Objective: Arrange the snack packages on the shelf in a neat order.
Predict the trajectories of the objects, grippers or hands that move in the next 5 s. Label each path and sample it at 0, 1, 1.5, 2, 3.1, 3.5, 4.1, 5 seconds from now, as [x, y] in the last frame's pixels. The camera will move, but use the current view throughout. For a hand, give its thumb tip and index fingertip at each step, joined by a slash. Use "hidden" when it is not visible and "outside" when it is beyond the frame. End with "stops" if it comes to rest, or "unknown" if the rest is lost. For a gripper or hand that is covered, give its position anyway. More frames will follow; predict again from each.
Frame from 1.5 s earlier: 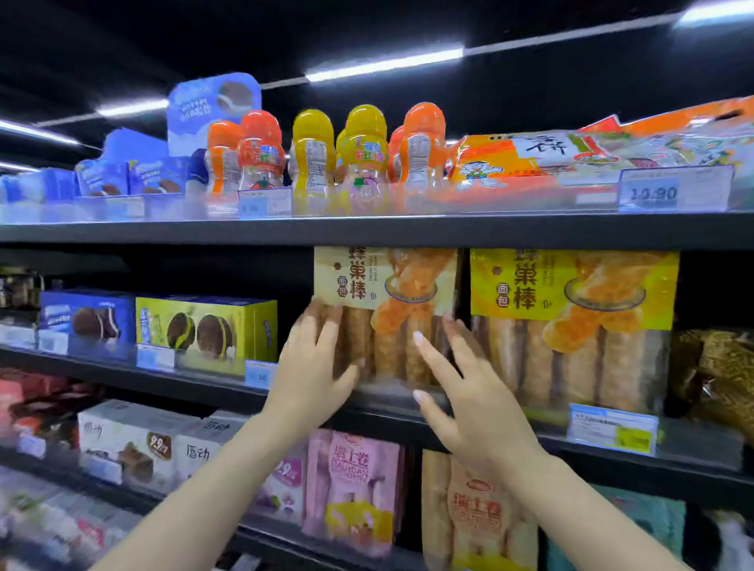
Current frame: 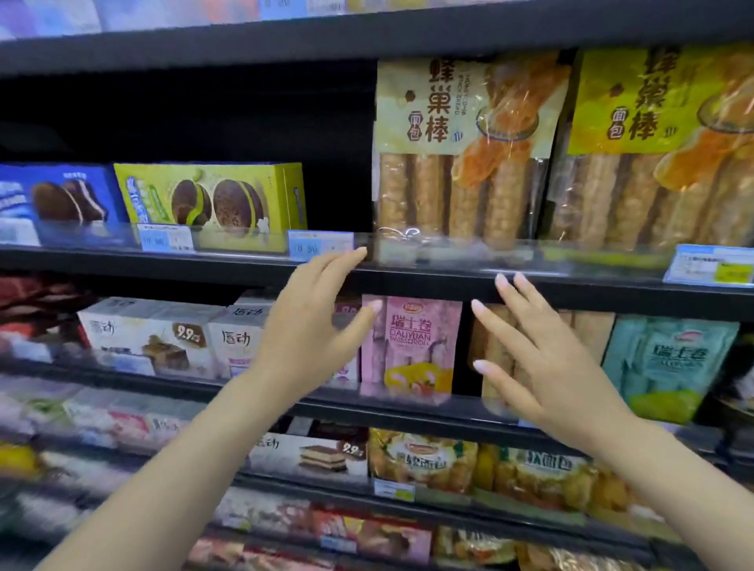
orange Swiss roll bag: [530, 353] [530, 353] [530, 353] [529, 357] [509, 359] stops
teal Swiss roll bag: [669, 367] [669, 367] [669, 367] [669, 367] [668, 370] [678, 370] [724, 370] hidden
left hand: [375, 301]/[361, 252] [381, 369]/[368, 338] [441, 378]/[427, 327] [523, 393]/[498, 359] [673, 406]/[627, 353] [664, 406]/[630, 371] [621, 427]/[598, 362] [288, 361]/[270, 349]
right hand: [479, 355]/[477, 300] [408, 388]/[428, 341] [508, 414]/[505, 360] [549, 413]/[563, 364] [681, 407]/[713, 344] [697, 421]/[713, 358] [678, 433]/[671, 368] [314, 391]/[311, 343]

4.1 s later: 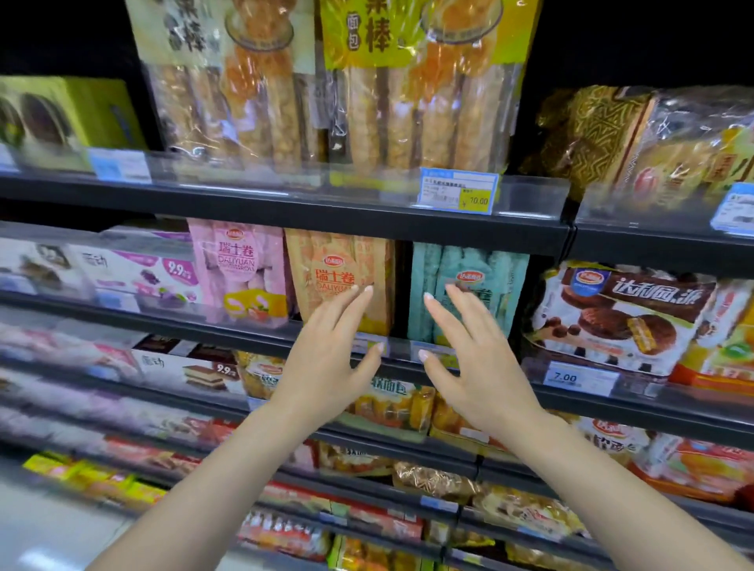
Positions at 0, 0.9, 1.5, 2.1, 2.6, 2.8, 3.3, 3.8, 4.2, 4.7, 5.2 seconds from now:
white and purple grape cake box: [139, 268] [139, 268] [150, 270] [153, 276] [165, 279] stops
left hand: [378, 344]/[369, 285] [127, 281]/[113, 270] [112, 281]/[115, 252] [108, 281]/[96, 268] [76, 359]/[85, 331] [76, 403]/[84, 377] [108, 386]/[115, 356] [112, 373]/[120, 359] [110, 377]/[119, 357] [114, 379]/[127, 349] [138, 400]/[147, 356]
right hand: [419, 349]/[424, 291] [133, 306]/[140, 264] [135, 298]/[148, 268] [123, 289]/[138, 258] [123, 370]/[130, 334] [137, 410]/[137, 371] [174, 382]/[188, 348] [169, 389]/[194, 367] [174, 389]/[198, 358] [172, 391]/[191, 359] [239, 443]/[266, 400]

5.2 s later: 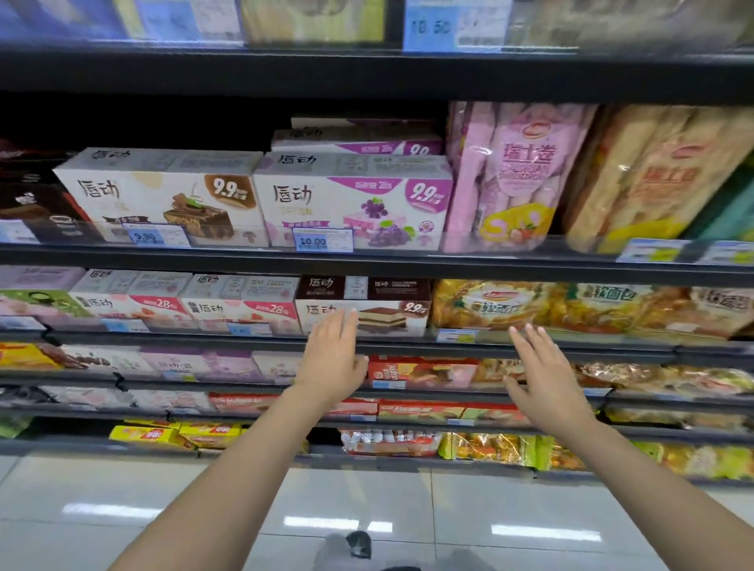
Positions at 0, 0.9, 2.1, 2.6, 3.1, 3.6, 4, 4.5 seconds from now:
left hand: [367, 347]/[352, 300] [471, 335]/[470, 298] outside outside outside outside outside outside
right hand: [501, 372]/[512, 326] [523, 328]/[524, 297] outside outside outside outside outside outside

